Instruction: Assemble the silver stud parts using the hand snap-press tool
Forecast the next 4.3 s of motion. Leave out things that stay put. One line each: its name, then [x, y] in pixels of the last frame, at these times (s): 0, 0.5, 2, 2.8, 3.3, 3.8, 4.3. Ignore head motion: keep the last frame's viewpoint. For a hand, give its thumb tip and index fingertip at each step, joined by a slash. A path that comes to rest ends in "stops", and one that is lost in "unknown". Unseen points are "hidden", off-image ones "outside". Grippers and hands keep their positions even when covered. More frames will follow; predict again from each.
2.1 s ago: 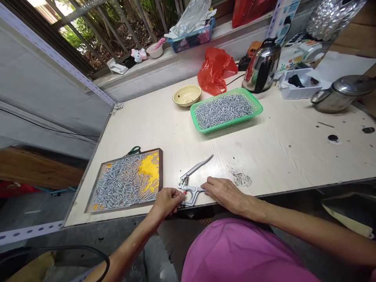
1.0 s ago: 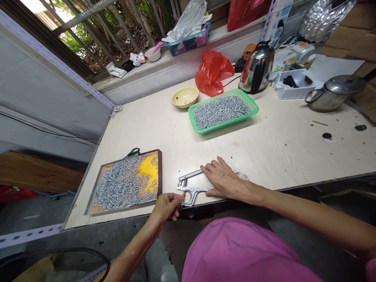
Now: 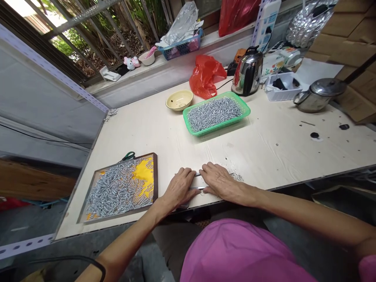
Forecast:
silver snap-press pliers: [197, 185] [191, 180] [173, 191] [180, 191] stops
small silver stud: hidden hidden hidden hidden [164, 189] [176, 199] [176, 201]
left hand: [199, 190]/[198, 175] [194, 178]/[191, 177] [190, 197]/[194, 185] [150, 178]/[155, 178] [162, 187]/[161, 187] [179, 197]/[175, 203] [182, 202]/[175, 208]
right hand: [205, 189]/[203, 176] [197, 174]/[198, 174] [157, 175]/[151, 174] [193, 177]/[188, 177] [199, 184]/[196, 187] [200, 192]/[197, 192] [198, 197]/[188, 173]

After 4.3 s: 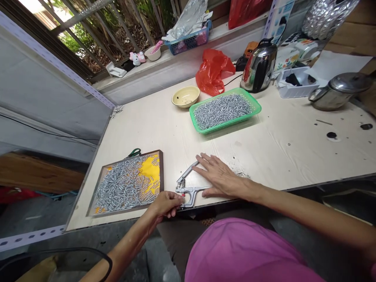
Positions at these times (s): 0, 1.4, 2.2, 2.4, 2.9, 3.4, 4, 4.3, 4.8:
silver snap-press pliers: [189, 188] [201, 183] [185, 183] [185, 184] [190, 176] [188, 188] stops
small silver stud: hidden hidden hidden hidden hidden hidden [163, 182] [181, 193] [182, 194]
left hand: [188, 200]/[181, 206] [204, 188]/[201, 177] [209, 194]/[210, 182] [215, 198]/[214, 183] [215, 223]/[216, 214] [149, 183]/[154, 182] [162, 181]/[163, 185] [183, 190]/[181, 196] [184, 191]/[180, 200]
right hand: [204, 196]/[195, 170] [207, 186]/[205, 177] [203, 164]/[203, 165] [198, 159]/[200, 159] [178, 198]/[180, 198] [186, 130]/[183, 131] [200, 192]/[201, 190] [202, 190]/[203, 190] [203, 190]/[204, 189]

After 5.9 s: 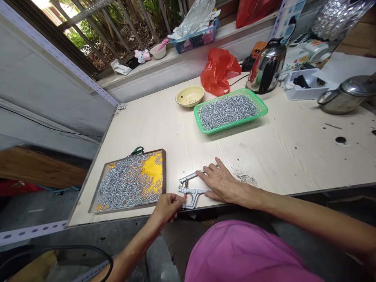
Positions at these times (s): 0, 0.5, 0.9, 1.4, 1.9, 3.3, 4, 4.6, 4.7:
silver snap-press pliers: [191, 190] [197, 189] [204, 186] [201, 183] [197, 181] [185, 176] [180, 197] stops
left hand: [189, 197]/[183, 206] [196, 198]/[197, 184] [204, 193]/[205, 173] [203, 189]/[200, 176] [199, 182]/[195, 181] [211, 206]/[214, 192] [151, 182]/[151, 182] [155, 182]/[156, 182] [162, 183]/[162, 182]
right hand: [207, 192]/[199, 174] [208, 192]/[202, 182] [207, 193]/[205, 171] [208, 185]/[204, 175] [202, 177]/[203, 179] [169, 198]/[169, 200] [205, 139]/[200, 135] [181, 174]/[177, 172] [171, 180]/[167, 178]

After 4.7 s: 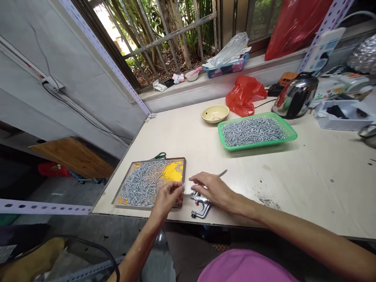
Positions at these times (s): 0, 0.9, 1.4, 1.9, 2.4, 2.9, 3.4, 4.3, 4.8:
silver snap-press pliers: [203, 202] [203, 202] [203, 200] [212, 192] [212, 193] [211, 194] [213, 194] [223, 195] [214, 187]
small silver stud: hidden hidden [194, 201] [204, 201] [204, 204] [204, 206] hidden hidden hidden
left hand: [184, 187]/[183, 187] [166, 194]/[165, 192] [194, 199]/[193, 204] [207, 199]/[202, 208] [209, 204]/[202, 211] [209, 205]/[202, 213] [208, 202]/[206, 199] [227, 196]/[220, 195] [228, 207]/[229, 191]
right hand: [194, 186]/[191, 183] [167, 183]/[163, 181] [214, 203]/[215, 200] [225, 194]/[227, 198] [225, 197]/[226, 197] [223, 202]/[214, 175] [223, 199]/[222, 186] [231, 194]/[229, 196] [227, 189]/[229, 184]

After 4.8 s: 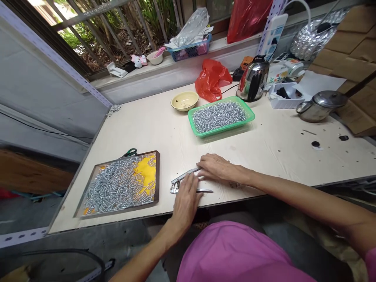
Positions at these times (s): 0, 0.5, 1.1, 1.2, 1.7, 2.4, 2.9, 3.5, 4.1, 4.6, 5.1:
silver snap-press pliers: [186, 177] [186, 176] [184, 181] [187, 180] [192, 178] [192, 188] [191, 184] [190, 188] [189, 187] [194, 188] [196, 182]
small silver stud: hidden hidden hidden hidden hidden [175, 190] [184, 193] [183, 198] [183, 200] hidden hidden
left hand: [201, 193]/[201, 178] [215, 210]/[211, 195] [149, 186]/[152, 183] [151, 185]/[154, 184] [150, 182]/[152, 183] [175, 187]/[174, 188] [186, 190]/[182, 197] [189, 198]/[181, 204] [184, 196]/[178, 208] [196, 193]/[195, 173] [196, 187]/[195, 171]
right hand: [199, 176]/[201, 171] [177, 194]/[179, 195] [177, 201]/[176, 203] [180, 197]/[178, 199] [179, 191]/[178, 195] [211, 134]/[210, 137] [205, 187]/[205, 187] [202, 194]/[194, 173] [202, 192]/[196, 176] [204, 193]/[193, 172] [204, 187]/[199, 173]

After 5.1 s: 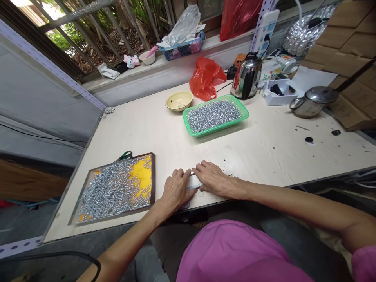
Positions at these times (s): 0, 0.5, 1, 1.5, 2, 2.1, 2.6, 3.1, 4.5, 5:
silver snap-press pliers: [193, 183] [192, 182] [187, 179] [178, 193] [178, 182] [179, 183] [183, 182] [188, 175] [184, 173] [183, 178]
left hand: [193, 188]/[191, 172] [193, 186]/[190, 183] [194, 192]/[195, 178] [210, 207]/[208, 190] [214, 214]/[207, 192] [213, 213]/[207, 191] [196, 227]/[199, 218] [169, 198]/[172, 196] [163, 123]/[164, 120] [138, 171]/[142, 173]
right hand: [201, 188]/[195, 174] [197, 182]/[198, 182] [195, 179]/[195, 171] [180, 186]/[180, 186] [174, 209]/[177, 209] [173, 207]/[177, 208] [175, 195]/[178, 196] [188, 171]/[186, 175] [190, 175]/[186, 174] [190, 181]/[186, 182]

